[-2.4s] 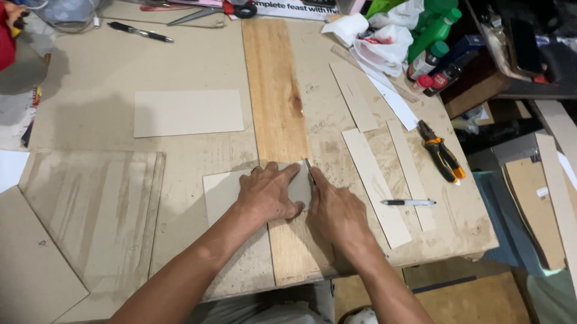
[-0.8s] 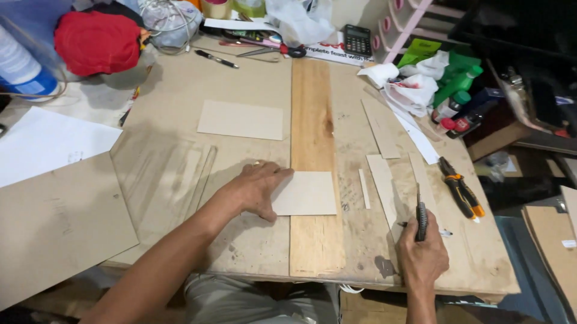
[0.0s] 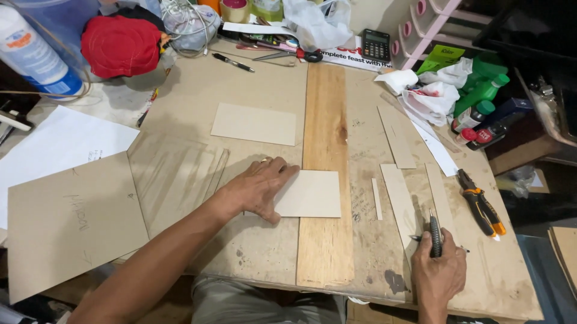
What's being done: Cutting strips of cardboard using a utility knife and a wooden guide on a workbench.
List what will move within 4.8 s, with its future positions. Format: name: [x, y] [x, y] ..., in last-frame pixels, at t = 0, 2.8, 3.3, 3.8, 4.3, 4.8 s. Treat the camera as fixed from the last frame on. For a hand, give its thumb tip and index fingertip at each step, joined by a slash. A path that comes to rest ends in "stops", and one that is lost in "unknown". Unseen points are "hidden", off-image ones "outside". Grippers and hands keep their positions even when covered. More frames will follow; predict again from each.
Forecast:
cardboard rectangle template: [298, 193] hidden hidden [310, 239] [355, 255] [354, 255]
right hand: [430, 237]/[447, 230] outside outside outside outside outside

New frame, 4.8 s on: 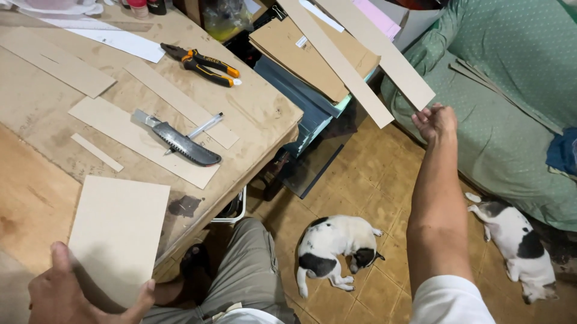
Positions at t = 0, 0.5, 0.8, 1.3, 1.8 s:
left hand: [151, 290]/[58, 243] [111, 256]/[44, 258] [120, 294]/[55, 255] [110, 284]/[64, 268] [131, 277]/[47, 262]
right hand: [435, 114]/[437, 110] [443, 99]/[439, 99] [435, 110]/[435, 107] [436, 107]/[437, 105] [439, 103]/[436, 103]

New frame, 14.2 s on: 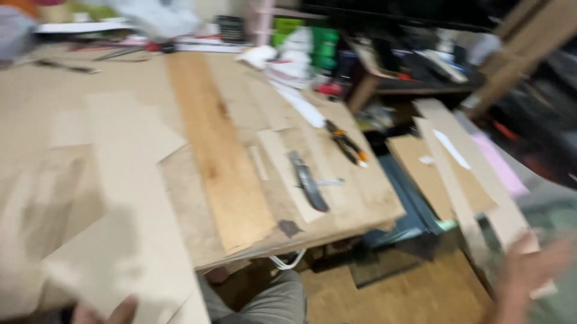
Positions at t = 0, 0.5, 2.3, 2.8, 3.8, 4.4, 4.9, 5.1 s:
cardboard rectangle template: [113, 274] [137, 271] outside outside [126, 171] stops
long wide cardboard strip: [140, 202] [147, 191] [12, 101] [7, 36] outside outside outside outside
left hand: [141, 302]/[113, 272] [136, 280]/[129, 269] outside outside [94, 163]/[83, 130] [128, 167]/[123, 155] [116, 165]/[114, 155] [108, 167]/[109, 153]
right hand: [531, 236]/[569, 239] [359, 193]/[358, 189] [117, 129]/[102, 128] [58, 187]/[82, 131] [142, 186]/[140, 154] [135, 151]/[163, 128] [124, 167]/[151, 136] [136, 182]/[145, 149]

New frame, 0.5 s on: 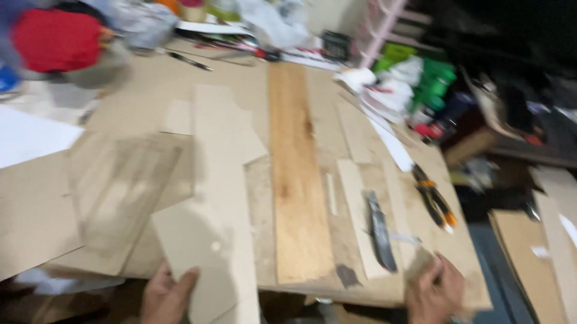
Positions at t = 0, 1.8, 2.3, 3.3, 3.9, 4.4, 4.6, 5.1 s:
cardboard rectangle template: [197, 261] [100, 231] [126, 165] [219, 179] [221, 181] [216, 182] [219, 182] [224, 185]
long wide cardboard strip: [224, 189] [148, 89] [172, 55] [278, 17] [294, 15] [283, 16] [278, 18] [279, 55]
left hand: [194, 270]/[190, 256] [90, 272]/[98, 238] [104, 192]/[97, 160] [199, 171]/[196, 134] [222, 177]/[220, 164] [214, 175]/[214, 164] [210, 178]/[212, 162] [209, 174]/[214, 163]
right hand: [438, 262]/[436, 255] [216, 127]/[204, 122] [167, 188]/[197, 139] [227, 194]/[233, 163] [232, 165]/[262, 149] [220, 177]/[249, 153] [223, 190]/[238, 160] [237, 185]/[237, 166]

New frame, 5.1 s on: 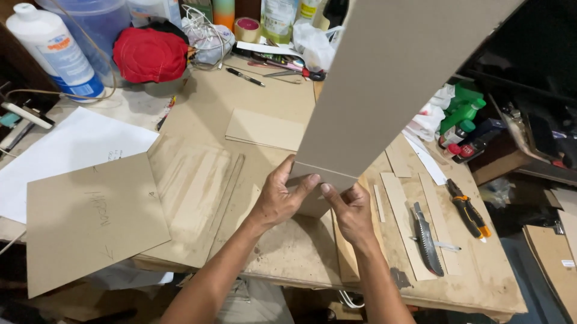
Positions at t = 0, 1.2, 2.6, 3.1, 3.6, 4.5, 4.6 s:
utility knife with gray grip: [426, 241] [426, 241] [426, 241] [431, 242] [469, 265] [460, 266] [460, 266]
cardboard rectangle template: [318, 187] [323, 201] hidden hidden hidden hidden hidden
long wide cardboard strip: [383, 81] [414, 89] [375, 212] [371, 210] [372, 211] [384, 213] [387, 212]
silver and black pen: [442, 245] [442, 245] [442, 245] [442, 245] [435, 248] [474, 265] [474, 265]
left hand: [319, 176]/[318, 167] [317, 199]/[313, 174] [324, 210]/[326, 191] [326, 205]/[331, 188] [328, 205]/[332, 189] [323, 207]/[321, 196] [325, 208]/[322, 195]
right hand: [322, 188]/[322, 171] [326, 206]/[322, 205] [331, 250]/[331, 241] [426, 251]/[433, 243] [444, 265]/[459, 257] [408, 242]/[409, 249] [362, 232]/[363, 223]

